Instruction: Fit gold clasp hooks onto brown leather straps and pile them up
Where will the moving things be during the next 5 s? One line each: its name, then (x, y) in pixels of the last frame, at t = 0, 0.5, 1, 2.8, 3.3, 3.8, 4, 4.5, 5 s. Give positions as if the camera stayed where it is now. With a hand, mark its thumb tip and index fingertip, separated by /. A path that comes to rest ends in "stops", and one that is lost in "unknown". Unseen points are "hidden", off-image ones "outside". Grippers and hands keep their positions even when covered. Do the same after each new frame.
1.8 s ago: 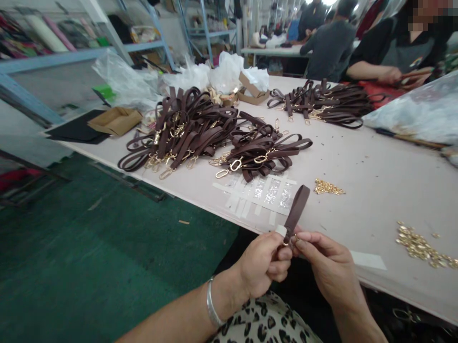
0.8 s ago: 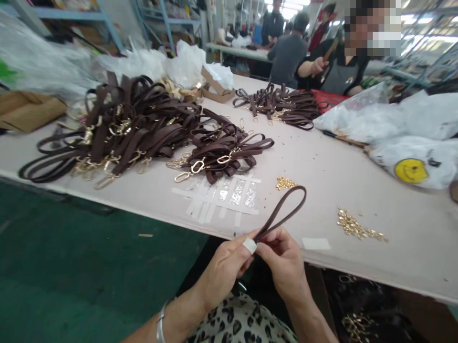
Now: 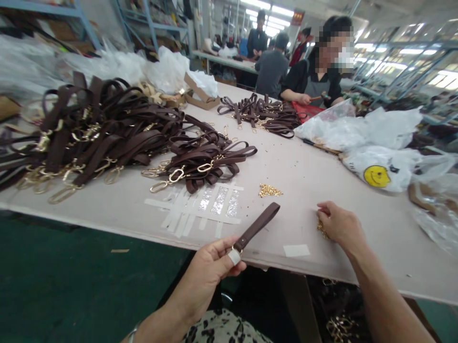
brown leather strap with gold clasp: hidden hidden hidden hidden (221, 169) (242, 194) (239, 210) (256, 229) (252, 231)
left hand: (247, 250)/(246, 242) (241, 249)/(243, 250) (240, 253)/(248, 245) (211, 164)/(214, 164) (211, 168)/(216, 169) (217, 212)/(221, 215) (220, 238)/(225, 223) (227, 249)/(235, 249) (228, 254)/(229, 269)
right hand: (323, 213)/(321, 207) (316, 212)/(316, 207) (254, 247)/(255, 243) (301, 250)/(299, 235) (259, 208)/(260, 197) (274, 208)/(276, 208) (269, 218)/(273, 215) (240, 262)/(241, 256) (239, 264)/(239, 261)

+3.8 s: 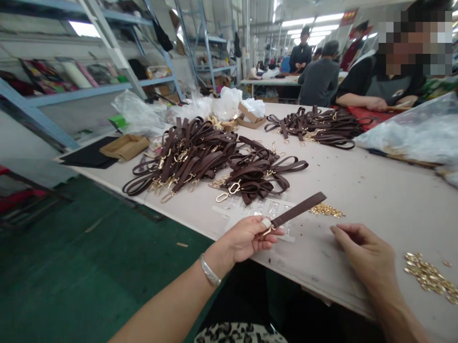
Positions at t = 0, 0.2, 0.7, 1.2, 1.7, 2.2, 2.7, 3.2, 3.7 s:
brown leather strap with gold clasp: (297, 210) (294, 226) (316, 250) (311, 251) (293, 248) (306, 243) (322, 255) stops
left hand: (271, 225)/(275, 228) (278, 251)/(280, 237) (285, 263)/(293, 266) (286, 269)/(289, 285) (284, 271)/(291, 283) (288, 276)/(288, 289) (305, 288)/(311, 287) (311, 286)/(307, 282) (300, 277)/(304, 268)
right hand: (334, 229)/(336, 230) (330, 240)/(333, 237) (299, 281)/(298, 275) (297, 283)/(296, 280) (292, 283)/(292, 281) (292, 283)/(295, 283) (329, 283)/(333, 281) (415, 272)/(401, 262) (325, 287)/(324, 280)

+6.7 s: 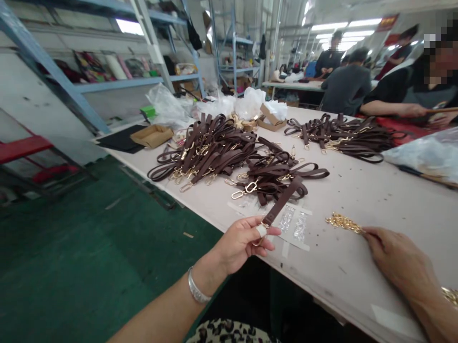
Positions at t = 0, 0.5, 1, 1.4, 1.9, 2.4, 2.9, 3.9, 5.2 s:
brown leather strap with gold clasp: (280, 204) (314, 228) (334, 248) (350, 267) (334, 255) (348, 264) (327, 259) (341, 262) (355, 295)
left hand: (270, 231)/(274, 224) (296, 264)/(301, 255) (312, 272)/(322, 272) (328, 300)/(329, 282) (319, 289)/(330, 276) (318, 298)/(334, 292) (319, 280)/(311, 274) (333, 306)/(318, 284) (322, 324)/(316, 278)
right hand: (368, 236)/(365, 233) (344, 256)/(348, 254) (329, 289)/(331, 284) (338, 301)/(345, 294) (326, 296)/(332, 292) (328, 291)/(339, 294) outside unknown

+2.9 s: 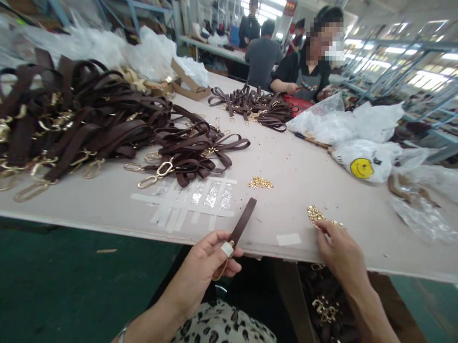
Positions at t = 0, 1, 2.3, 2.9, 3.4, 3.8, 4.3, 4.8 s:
brown leather strap with gold clasp: (243, 222) (251, 221) (260, 243) hidden hidden hidden hidden hidden
left hand: (235, 245)/(232, 241) (244, 262)/(236, 247) (239, 279)/(234, 243) unknown

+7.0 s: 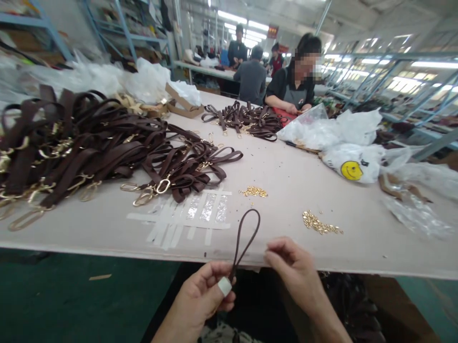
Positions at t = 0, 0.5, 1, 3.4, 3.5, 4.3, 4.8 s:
brown leather strap with gold clasp: (244, 243) (234, 247) (245, 240) (263, 249) (274, 266) hidden hidden
left hand: (234, 277)/(233, 271) (228, 277)/(231, 265) (231, 274)/(227, 273) (243, 300)/(244, 288) (252, 306)/(255, 288) (171, 179)/(175, 176) (155, 189)/(159, 187)
right hand: (270, 250)/(272, 249) (324, 213)/(318, 211) unknown

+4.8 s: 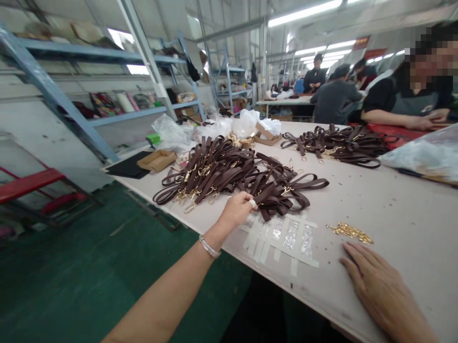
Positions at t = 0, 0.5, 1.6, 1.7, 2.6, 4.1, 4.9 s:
brown leather strap with gold clasp: (266, 194) (315, 247) (342, 278) (353, 287) (328, 281) (334, 277) outside
left hand: (254, 204)/(256, 203) (296, 281)/(304, 266) (318, 318)/(336, 307) (318, 321)/(336, 310) (324, 315)/(314, 304) (341, 326)/(338, 316) outside
right hand: (343, 264)/(339, 251) (341, 303)/(341, 297) (328, 317)/(331, 318) (329, 315)/(337, 319) outside (335, 310)/(348, 299) outside/(327, 329)

